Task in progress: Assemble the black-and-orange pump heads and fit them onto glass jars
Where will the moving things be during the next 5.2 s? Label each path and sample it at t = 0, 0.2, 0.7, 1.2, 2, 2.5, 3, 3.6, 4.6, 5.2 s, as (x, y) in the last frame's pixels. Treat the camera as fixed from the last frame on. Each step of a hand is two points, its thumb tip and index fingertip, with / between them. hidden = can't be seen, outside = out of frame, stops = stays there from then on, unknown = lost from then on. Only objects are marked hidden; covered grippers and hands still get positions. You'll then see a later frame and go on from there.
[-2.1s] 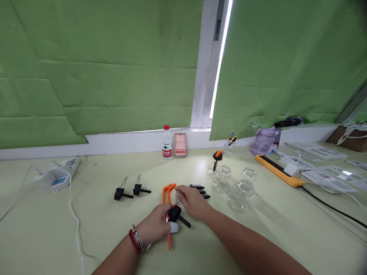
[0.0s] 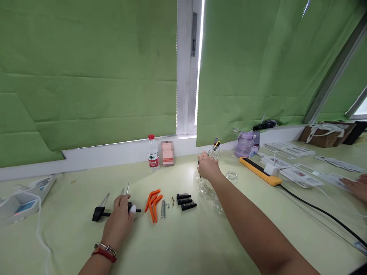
black pump head with metal spout: (201, 161) (201, 162) (187, 185) (154, 240) (154, 234) (153, 229) (152, 228) (152, 228) (151, 226) (149, 226)
orange trigger lever: hidden hidden hidden (161, 228) (156, 221) (155, 218) (155, 217) (155, 216) (159, 216) (161, 226)
clear glass jar: (200, 176) (200, 176) (200, 173) (191, 195) (163, 264) (158, 265) (157, 265) (157, 264) (155, 263) (145, 264)
clear glass jar: (206, 190) (206, 190) (206, 190) (206, 190) (206, 190) (206, 190) (200, 176) stops
clear glass jar: (221, 205) (221, 205) (221, 205) (221, 205) (220, 194) (218, 187) (216, 178) (211, 174) stops
black plastic pump cylinder: (201, 174) (201, 174) hidden hidden hidden (155, 262) (155, 264) (154, 263) (153, 262) (144, 269)
left hand: (132, 204)/(130, 197) (131, 206)/(131, 201) (131, 202)/(126, 197) (166, 254)/(157, 213) (163, 241)/(158, 213) (159, 233)/(157, 210) (159, 233)/(157, 210) (159, 232)/(158, 211) (158, 227)/(161, 210) (152, 231)/(157, 220)
right hand: (200, 167)/(199, 162) (202, 167)/(199, 162) (199, 158)/(195, 155) (152, 255)/(148, 220) (218, 186)/(219, 175) (209, 184)/(209, 171) (206, 180)/(202, 167) (223, 170)/(229, 157) (210, 180)/(211, 175) (178, 208)/(183, 223)

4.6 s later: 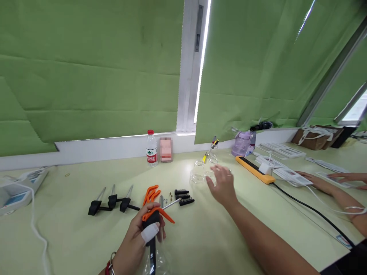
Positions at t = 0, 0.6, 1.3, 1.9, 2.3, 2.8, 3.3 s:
black pump head with metal spout: (151, 220) (149, 220) (144, 219) (144, 218) (144, 219) (140, 218) (135, 214)
orange trigger lever: (158, 211) (161, 221) (157, 218) (156, 217) (156, 217) (155, 214) (149, 207)
clear glass jar: (154, 256) (143, 257) (142, 253) (143, 250) (142, 252) (141, 255) (143, 248)
black plastic pump cylinder: (153, 254) (143, 261) (141, 255) (142, 252) (142, 255) (141, 255) (141, 247)
left hand: (157, 221)/(160, 205) (151, 225)/(156, 215) (153, 212)/(153, 215) (152, 212)/(152, 214) (152, 212)/(153, 213) (148, 211)/(149, 210) (141, 206)/(143, 205)
right hand: (208, 177)/(209, 171) (176, 203)/(181, 218) (170, 200)/(174, 208) (172, 198)/(174, 208) (172, 199)/(175, 207) (175, 209)/(172, 214) (171, 207)/(170, 212)

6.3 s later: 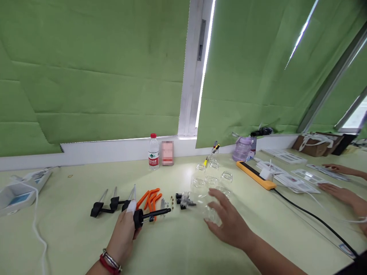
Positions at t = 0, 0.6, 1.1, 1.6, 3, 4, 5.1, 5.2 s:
black pump head with metal spout: (138, 218) (141, 220) (143, 223) (158, 233) (159, 223) stops
orange trigger lever: hidden hidden hidden (153, 243) (165, 243) stops
clear glass jar: (211, 212) (217, 202) (211, 192) (211, 188) stops
black plastic pump cylinder: (161, 212) (165, 217) (166, 220) (178, 229) (172, 220) stops
left hand: (139, 199)/(137, 218) (142, 201)/(138, 219) (144, 202)/(141, 221) (152, 212)/(157, 225) (166, 224)/(158, 230) stops
right hand: (210, 217)/(207, 207) (214, 207)/(222, 194) (212, 200)/(219, 184) (188, 232)/(175, 221) (175, 222)/(170, 215) stops

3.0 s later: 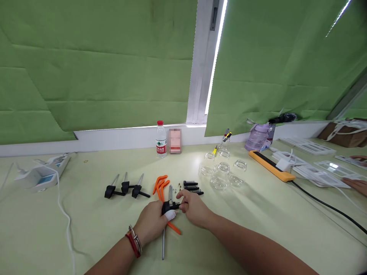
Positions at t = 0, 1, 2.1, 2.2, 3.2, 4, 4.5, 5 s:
black plastic pump cylinder: (179, 205) (178, 205) (179, 204) (178, 204) (181, 204) (193, 194) (195, 194) (196, 205)
right hand: (182, 207)/(178, 201) (183, 206)/(180, 203) (183, 207)/(179, 203) (183, 207)/(179, 203) (185, 206)/(183, 204) (199, 193)/(198, 194) (203, 188)/(203, 191) (198, 209)/(199, 203)

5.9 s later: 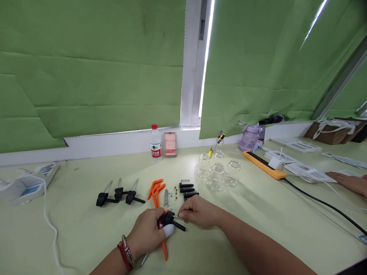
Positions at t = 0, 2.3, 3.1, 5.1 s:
black pump head with metal spout: (167, 219) (178, 218) (191, 201) (90, 199)
orange trigger lever: (164, 246) (166, 229) (150, 197) (149, 198)
left hand: (171, 226)/(164, 227) (174, 235)/(176, 218) (149, 193)/(146, 191) (99, 195)/(87, 196)
right hand: (181, 215)/(182, 223) (174, 205)/(179, 209) (190, 189)/(193, 198) (202, 183)/(199, 183)

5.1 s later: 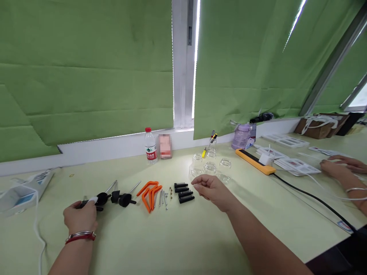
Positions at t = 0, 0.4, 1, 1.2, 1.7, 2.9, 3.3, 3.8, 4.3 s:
black pump head with metal spout: (125, 199) (125, 199) (125, 199) (125, 199) (125, 199) (125, 199) (127, 196) (119, 191) (128, 194)
black pump head with metal spout: (86, 205) (84, 208) (83, 214) stops
left hand: (95, 200)/(83, 202) (93, 200)/(88, 198) (117, 195)/(106, 187) (120, 196)/(109, 189) (120, 195)/(109, 188) (131, 200)/(130, 198) (125, 198)/(128, 194) (120, 192)/(120, 188) (130, 196)/(129, 186)
right hand: (192, 182)/(191, 182) (193, 185)/(192, 185) (184, 198)/(188, 181) (184, 199)/(186, 181) (184, 195)/(188, 181) (191, 184)/(187, 185) (191, 184)/(187, 185) (188, 189)/(184, 185) (173, 201)/(174, 205)

